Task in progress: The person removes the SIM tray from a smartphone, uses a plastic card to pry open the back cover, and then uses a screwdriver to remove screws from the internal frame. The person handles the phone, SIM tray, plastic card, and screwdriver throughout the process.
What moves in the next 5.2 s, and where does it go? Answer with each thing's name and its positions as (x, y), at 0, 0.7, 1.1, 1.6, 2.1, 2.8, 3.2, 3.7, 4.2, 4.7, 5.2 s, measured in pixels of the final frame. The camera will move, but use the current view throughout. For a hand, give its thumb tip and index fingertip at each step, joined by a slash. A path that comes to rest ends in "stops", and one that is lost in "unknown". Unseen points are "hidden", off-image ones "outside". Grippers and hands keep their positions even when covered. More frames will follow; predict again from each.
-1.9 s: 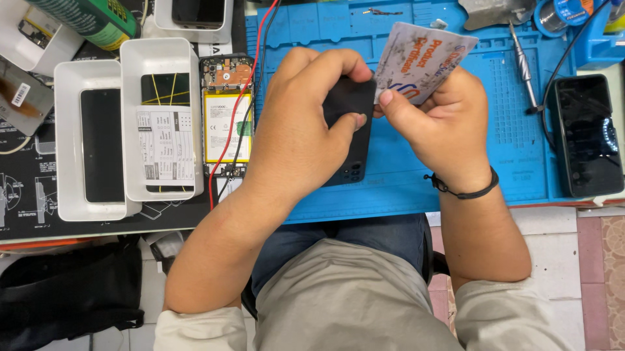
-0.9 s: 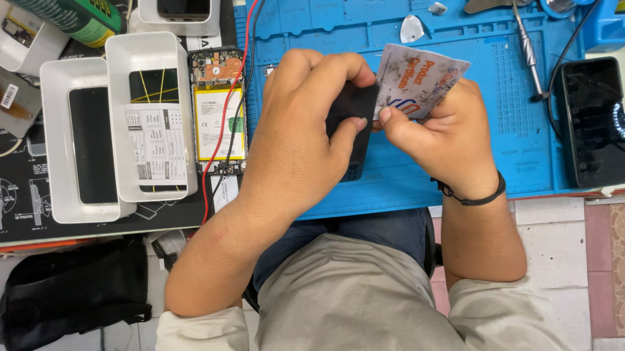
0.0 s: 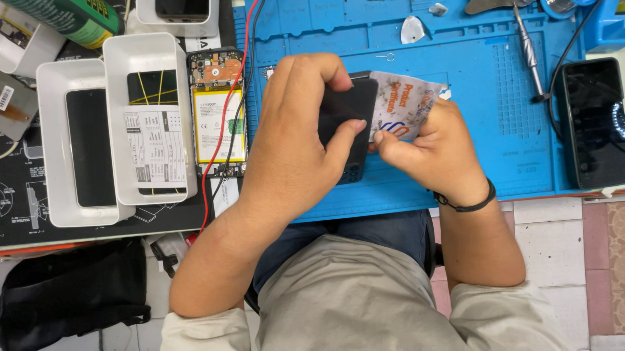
dark grey smartphone: (344, 129) (347, 129) (346, 132) (337, 129) (336, 129) (334, 128) (334, 128) (347, 137) (358, 133) (364, 140) (363, 140)
white printed plastic card: (404, 106) (411, 112) (406, 116) (408, 108) (408, 116) (398, 130) (404, 130) (444, 102) (474, 94) (456, 123) (454, 123)
left hand: (359, 123)/(340, 86) (361, 127)/(361, 86) (360, 126)/(352, 81) (353, 121)/(332, 89) (353, 124)/(329, 99) (349, 122)/(326, 95) (351, 123)/(326, 97) (361, 140)/(341, 100) (378, 141)/(340, 75) (401, 162)/(330, 89) (403, 164)/(334, 84)
right hand: (382, 137)/(372, 128) (387, 140)/(373, 123) (387, 146)/(372, 134) (381, 137)/(376, 121) (379, 144)/(373, 137) (376, 154)/(372, 145) (380, 154)/(374, 137) (401, 127)/(403, 124) (422, 109)/(430, 96) (428, 140)/(435, 116) (425, 144)/(436, 127)

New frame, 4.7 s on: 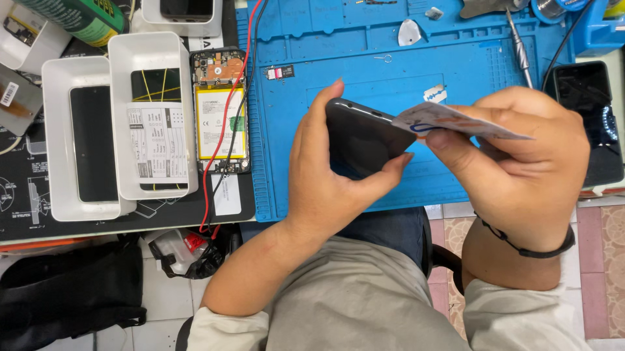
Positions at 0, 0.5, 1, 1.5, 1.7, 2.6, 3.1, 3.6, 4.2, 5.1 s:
dark grey smartphone: (367, 139) (366, 139) (363, 136) (360, 138) (361, 138) (357, 139) (363, 138) (372, 148) (375, 148) (322, 131)
white printed plastic card: (457, 122) (454, 122) (434, 72) (413, 78) (418, 85) (416, 92) (494, 90) (455, 128) (440, 143) (312, 4)
left hand: (403, 161)/(335, 90) (404, 162)/(340, 85) (382, 149)/(342, 64) (407, 157)/(341, 64) (408, 163)/(351, 70) (366, 172)/(351, 75) (380, 172)/(351, 80) (401, 173)/(353, 101) (407, 169)/(355, 103) (362, 128)/(315, 74)
right hand: (430, 138)/(437, 115) (426, 142)/(437, 126) (421, 109)/(427, 92) (407, 137)/(447, 133) (411, 142)/(438, 129) (399, 149)/(429, 139) (437, 131)/(450, 115) (425, 143)/(443, 132) (410, 138)/(433, 128) outside

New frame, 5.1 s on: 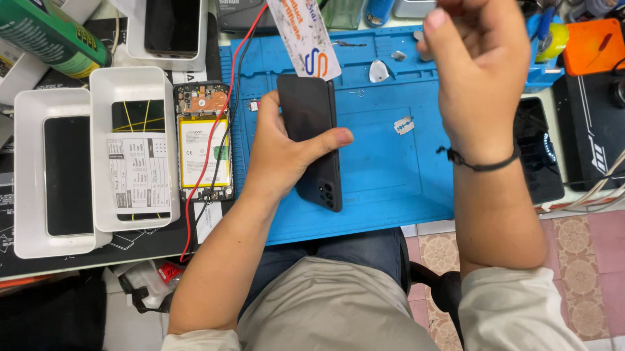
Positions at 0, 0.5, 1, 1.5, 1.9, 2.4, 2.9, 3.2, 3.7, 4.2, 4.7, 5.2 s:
dark grey smartphone: (312, 139) (312, 143) (336, 173) (304, 132) (306, 134) (303, 131) (298, 132) (303, 131) (309, 133) (299, 129) (318, 128) (338, 119)
white printed plastic card: (305, 34) (301, 25) (299, 17) (264, 26) (270, 28) (262, 26) (257, 29) (256, 29) (261, 44) (249, 39) (325, 25) (376, 49)
green spray can: (51, 35) (51, 35) (67, 60) (339, 9) (389, 83) (379, 90) (398, 79) (417, 32) (104, 46) (79, 68) (90, 44) (90, 44)
left hand: (349, 135)/(305, 92) (334, 125)/(308, 104) (332, 113)/(311, 96) (309, 104)/(293, 96) (313, 107)/(292, 91) (310, 107)/(287, 92) (306, 108)/(282, 95) (308, 105)/(286, 102) (308, 104)/(294, 104) (299, 98)/(280, 97) (345, 120)/(308, 90) (373, 140)/(302, 73)

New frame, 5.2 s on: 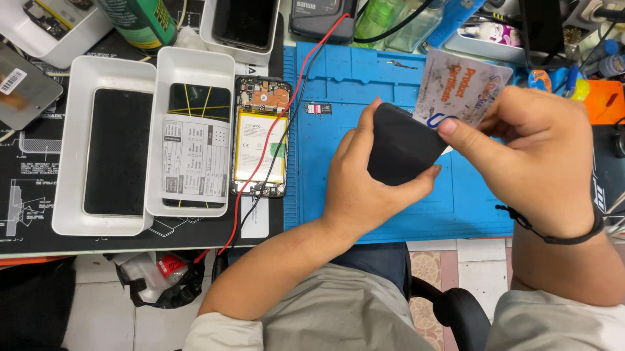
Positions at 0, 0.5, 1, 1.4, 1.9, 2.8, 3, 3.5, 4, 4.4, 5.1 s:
dark grey smartphone: (403, 148) (417, 157) (422, 167) (418, 171) (419, 173) (424, 187) (422, 188) (419, 182) (424, 195) (432, 190) (415, 194)
white printed plastic card: (459, 92) (471, 93) (479, 108) (459, 110) (438, 102) (460, 98) (467, 105) (514, 115) hidden hidden (460, 179)
left hand: (433, 173)/(376, 98) (442, 184)/(392, 101) (435, 188)/(411, 110) (431, 193)/(414, 112) (433, 195)/(407, 118) (412, 226)/(419, 135) (400, 224)/(416, 141) (406, 218)/(433, 172) (413, 226)/(433, 176) (418, 231)/(440, 175) (397, 234)/(417, 153)
right hand: (442, 127)/(468, 128) (451, 133)/(460, 121) (454, 138)/(464, 121) (453, 141)/(464, 122) (445, 136)/(495, 140) (461, 134)/(445, 80) (458, 139)/(454, 65) (494, 153)/(503, 98) (430, 203)/(438, 160) (478, 197)/(484, 163) (423, 224)/(441, 164)

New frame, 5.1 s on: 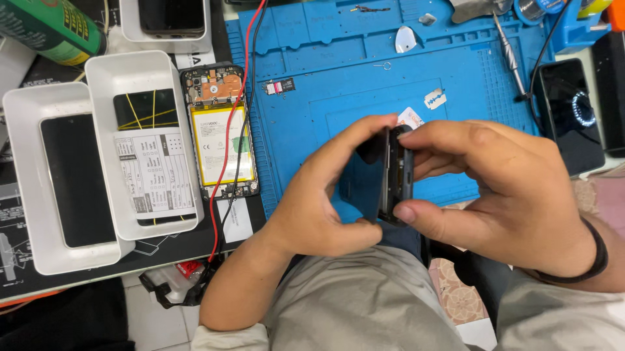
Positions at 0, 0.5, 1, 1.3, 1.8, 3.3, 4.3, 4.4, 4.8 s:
dark grey smartphone: (388, 175) (386, 182) (384, 177) (375, 175) (368, 171) (351, 136) (383, 172) (402, 186) (414, 192)
left hand: (376, 221)/(385, 123) (368, 225)/(380, 129) (366, 220)/(381, 126) (354, 216)/(379, 122) (352, 210)/(383, 121) (321, 163)/(317, 181) (354, 194)/(392, 126) (383, 216)/(413, 138) (413, 242)/(431, 146)
right hand: (401, 211)/(413, 136) (419, 238)/(400, 159) (417, 248)/(392, 168) (404, 215)/(388, 165) (389, 204)/(384, 147) (363, 164)/(371, 101) (410, 177)/(416, 134) (433, 202)/(444, 163) (461, 206)/(480, 177)

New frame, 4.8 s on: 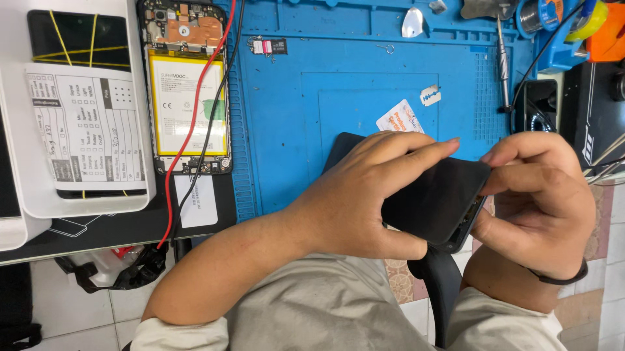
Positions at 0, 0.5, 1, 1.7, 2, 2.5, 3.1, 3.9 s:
dark grey smartphone: (422, 193) (422, 195) (420, 195) (407, 160) (406, 162) (387, 181) (384, 186) (392, 193)
left hand: (416, 247)/(454, 148) (417, 247)/(458, 147) (417, 244)/(452, 154) (371, 173)/(381, 123) (416, 215)/(394, 171) (413, 186)/(377, 181) (400, 199)/(352, 193) (411, 221)/(346, 202)
right hand: (466, 212)/(493, 186) (464, 203)/(490, 181) (464, 204)/(486, 173) (414, 166)/(450, 123) (406, 168)/(450, 128) (426, 196)/(442, 177) (424, 196)/(437, 188) (434, 180)/(451, 171)

